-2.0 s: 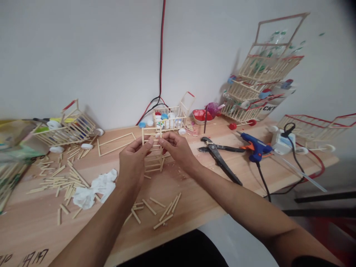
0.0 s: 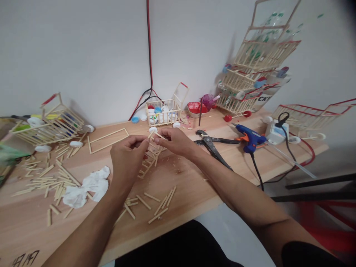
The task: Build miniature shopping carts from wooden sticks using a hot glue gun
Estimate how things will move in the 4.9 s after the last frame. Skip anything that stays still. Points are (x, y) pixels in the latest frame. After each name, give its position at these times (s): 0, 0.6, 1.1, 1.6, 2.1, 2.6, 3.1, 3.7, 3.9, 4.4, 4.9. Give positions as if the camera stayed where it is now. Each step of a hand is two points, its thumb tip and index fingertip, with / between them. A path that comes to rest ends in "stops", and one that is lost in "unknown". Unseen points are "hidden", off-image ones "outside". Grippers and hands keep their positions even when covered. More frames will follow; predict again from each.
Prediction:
ladder-like wooden stick frame: (149, 156) (148, 155) (149, 154) (145, 127) (135, 134) stops
short wooden stick: hidden hidden hidden (162, 141) (157, 135) stops
left hand: (148, 139)/(149, 138) (148, 138)/(149, 138) (148, 138)/(151, 136) (167, 145)/(166, 146) (159, 138)/(157, 140) (158, 140)/(156, 142) (160, 141)/(157, 142) (156, 141)/(158, 143) (158, 142)/(159, 144) (157, 142)/(158, 143) (157, 142)/(158, 140)
right hand: (154, 139)/(159, 145) (152, 140)/(158, 145) (154, 140)/(157, 144) (165, 120)/(166, 122) (158, 127)/(157, 127) (156, 128)/(157, 130) (158, 128)/(159, 134) (159, 127)/(160, 137) (159, 127)/(162, 137) (158, 127)/(161, 137) (158, 126)/(159, 136)

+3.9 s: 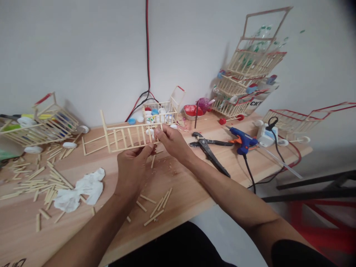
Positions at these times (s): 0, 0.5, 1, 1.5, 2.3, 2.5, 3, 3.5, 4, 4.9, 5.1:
ladder-like wooden stick frame: (131, 137) (130, 138) (131, 137) (130, 134) (131, 136) (131, 136) (133, 132) (131, 135) (134, 134) (133, 130) (137, 132)
short wooden stick: (155, 138) (155, 138) (155, 138) (150, 132) hidden hidden hidden hidden (149, 135) (156, 135) (156, 142)
left hand: (155, 144)/(156, 145) (154, 144)/(155, 145) (154, 143)/(155, 142) (150, 142)/(148, 142) (150, 143)/(152, 146) (150, 144)/(152, 145) (152, 141)/(151, 142) (152, 142)/(152, 145) (151, 142)/(150, 145) (142, 138)/(139, 143) (141, 140)/(138, 143)
right hand: (156, 129)/(158, 139) (156, 129)/(157, 139) (155, 128)/(155, 138) (160, 124)/(151, 133) (152, 135)/(157, 141) (152, 134)/(154, 141) (154, 132)/(155, 138) (151, 133)/(152, 139) (153, 135)/(150, 138) (157, 136)/(159, 139) (159, 143)/(160, 146)

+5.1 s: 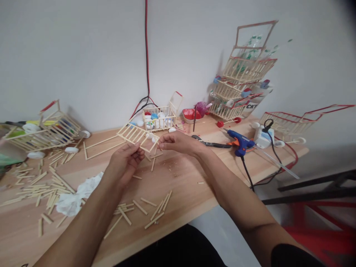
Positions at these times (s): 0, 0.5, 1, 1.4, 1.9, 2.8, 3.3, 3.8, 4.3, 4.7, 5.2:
ladder-like wooden stick frame: (137, 136) (139, 141) (123, 153) (125, 156) (129, 151) stops
short wooden stick: (156, 146) (157, 147) (155, 148) (155, 149) (155, 149) (154, 158) (153, 159) (145, 164) (157, 170) (149, 160) (142, 157)
black cutting pliers: (202, 142) (202, 142) (202, 142) (202, 142) (202, 142) (202, 142) (202, 147) (206, 149) (189, 135) (182, 144) (176, 142)
left hand: (141, 144)/(138, 147) (139, 149)/(140, 149) (126, 162)/(130, 162) (129, 161)/(128, 167) (148, 154)/(140, 163) (152, 159)/(156, 156) (155, 164)/(151, 159) (147, 162)/(148, 161) (155, 171)/(156, 175) (151, 167)/(155, 169) (142, 159)/(141, 158)
right hand: (158, 147)/(160, 150) (158, 157)/(160, 159) (157, 155)/(155, 158) (156, 154)/(157, 156) (154, 148)/(155, 151) (169, 139)/(165, 147) (203, 157)/(209, 151) (212, 158)/(213, 156) (186, 151)/(193, 153) (177, 171)/(157, 154) (170, 163)/(165, 162)

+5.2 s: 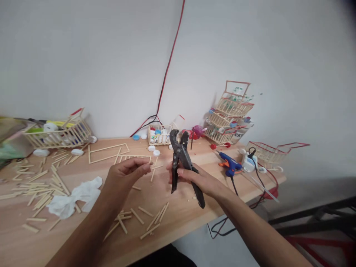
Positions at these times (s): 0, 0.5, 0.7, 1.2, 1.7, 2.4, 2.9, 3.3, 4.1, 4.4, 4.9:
short wooden stick: (151, 163) (145, 159) (146, 157) (149, 159) (149, 160) (152, 163) (155, 162) (157, 168) stops
black cutting pliers: (180, 154) (158, 163) (156, 163) (158, 164) (158, 165) (161, 168) (161, 168) (165, 171) stops
left hand: (152, 165)/(149, 165) (145, 162)/(145, 162) (146, 162)/(144, 160) (148, 164)/(147, 162) (147, 164)/(146, 164) (152, 167)/(151, 166) (153, 168)/(153, 169) (156, 171)/(156, 174) (157, 169)/(156, 177) (155, 168)/(152, 180) (156, 169)/(153, 179)
right hand: (176, 170)/(169, 171) (158, 185)/(162, 180) (157, 182)/(166, 177) (158, 184)/(169, 178) (156, 184)/(169, 182) (158, 185)/(171, 185) (158, 187)/(170, 185) (162, 189)/(173, 185) (171, 187)/(170, 193) (171, 185)/(170, 193) (166, 190)/(174, 193)

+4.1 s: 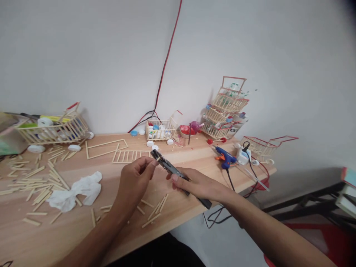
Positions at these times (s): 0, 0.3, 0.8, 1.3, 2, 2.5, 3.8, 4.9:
short wooden stick: (157, 161) (156, 160) (156, 161) (156, 163) (158, 161) (157, 160) (159, 149) (158, 149)
black cutting pliers: (168, 166) (167, 165) (166, 166) (166, 168) (165, 166) (165, 165) (163, 153) (201, 153)
left hand: (157, 162)/(157, 170) (155, 161)/(153, 173) (156, 162)/(154, 172) (157, 163)/(153, 175) (158, 163)/(154, 175) (156, 162)/(151, 175) (158, 152)/(157, 159) (160, 151)/(158, 153)
right hand: (172, 178)/(170, 185) (172, 176)/(170, 185) (167, 181)/(174, 184) (166, 182)/(177, 185) (166, 182)/(176, 186) (164, 180)/(175, 182) (168, 161)/(174, 169) (177, 153)/(175, 159)

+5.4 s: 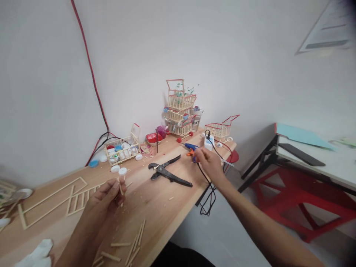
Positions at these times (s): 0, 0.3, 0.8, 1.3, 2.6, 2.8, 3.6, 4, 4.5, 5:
short wooden stick: (120, 185) (120, 188) (119, 189) (111, 181) (99, 180) (99, 179) (99, 179) (93, 180) (85, 183) (88, 182)
blue hot glue gun: (192, 150) (195, 151) (199, 147) (186, 136) (134, 163) (134, 164) (135, 163) (135, 158) (133, 166) (132, 166)
left hand: (122, 185)/(124, 185) (123, 185)/(124, 186) (124, 187)/(124, 186) (113, 182)/(114, 183) (98, 181)/(103, 181) (99, 181)/(104, 181) (99, 180)/(101, 180) (96, 180)/(96, 181) (82, 181)/(82, 186) (85, 180)/(84, 186)
right hand: (195, 151)/(194, 161) (196, 151)/(201, 162) (200, 152)/(200, 159) (181, 147)/(179, 144) (132, 172)/(140, 180) (132, 173)/(141, 180) (133, 173)/(141, 179) (133, 165)/(138, 174) (131, 175)/(138, 183) (130, 177)/(140, 184)

